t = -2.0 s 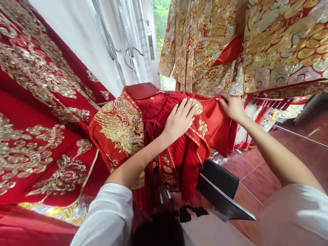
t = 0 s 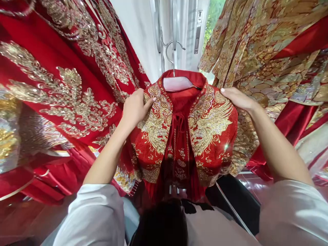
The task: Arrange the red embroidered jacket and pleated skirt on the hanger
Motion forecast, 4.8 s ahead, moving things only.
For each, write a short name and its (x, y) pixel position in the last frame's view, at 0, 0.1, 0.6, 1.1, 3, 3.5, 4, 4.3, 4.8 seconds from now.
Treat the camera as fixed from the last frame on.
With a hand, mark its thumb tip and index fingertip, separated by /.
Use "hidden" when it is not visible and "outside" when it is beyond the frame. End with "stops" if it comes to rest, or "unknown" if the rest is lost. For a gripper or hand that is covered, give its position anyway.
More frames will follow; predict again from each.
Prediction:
red jacket with gold embroidery: (180, 130) (180, 131) (178, 130) (177, 125) (176, 122) (175, 123) (175, 124) stops
left hand: (155, 100)/(147, 98) (153, 99)/(146, 99) (148, 97)/(146, 102) (154, 86)/(150, 96) (157, 179)/(158, 180) (160, 178)/(158, 178) (175, 178)/(173, 179) (178, 177)/(175, 172) (178, 174)/(174, 170)
right hand: (216, 93)/(210, 103) (213, 96)/(210, 102) (204, 84)/(209, 93) (197, 78)/(205, 87) (195, 177)/(198, 173) (200, 182)/(201, 175) (183, 179)/(186, 174) (182, 179)/(186, 172) (181, 177)/(186, 171)

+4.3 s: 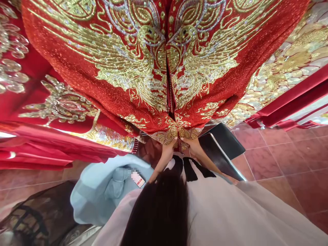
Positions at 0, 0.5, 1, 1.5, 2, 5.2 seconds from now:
red jacket with gold embroidery: (169, 72) (170, 74) (171, 76) (172, 77) (173, 74) (172, 82)
right hand: (181, 139)/(184, 131) (180, 137)/(184, 130) (179, 138)/(183, 131) (178, 137)/(183, 130) (176, 143)/(177, 147) unknown

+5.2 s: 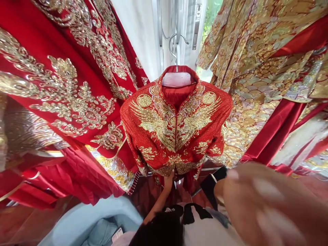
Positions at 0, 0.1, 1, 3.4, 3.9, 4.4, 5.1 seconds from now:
red jacket with gold embroidery: (176, 126) (176, 126) (172, 122) hidden (218, 183) (211, 192) (211, 192)
red pleated skirt: (179, 181) (179, 181) (179, 181) hidden hidden (176, 128) (175, 131)
left hand: (175, 169)/(175, 173) (175, 170)/(175, 175) (154, 160)/(159, 156) unknown

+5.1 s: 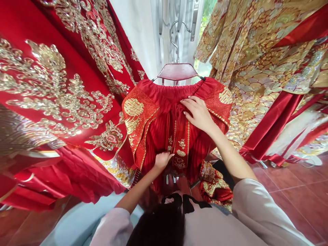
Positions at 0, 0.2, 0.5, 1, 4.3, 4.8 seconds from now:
red pleated skirt: (176, 126) (176, 127) (179, 127) (180, 128) hidden (178, 145)
left hand: (172, 153)/(170, 157) (180, 130)/(178, 124) (177, 126)/(179, 125) (173, 130)/(175, 129) unknown
right hand: (186, 111)/(180, 103) (185, 115)/(182, 112) (204, 146)/(208, 145) unknown

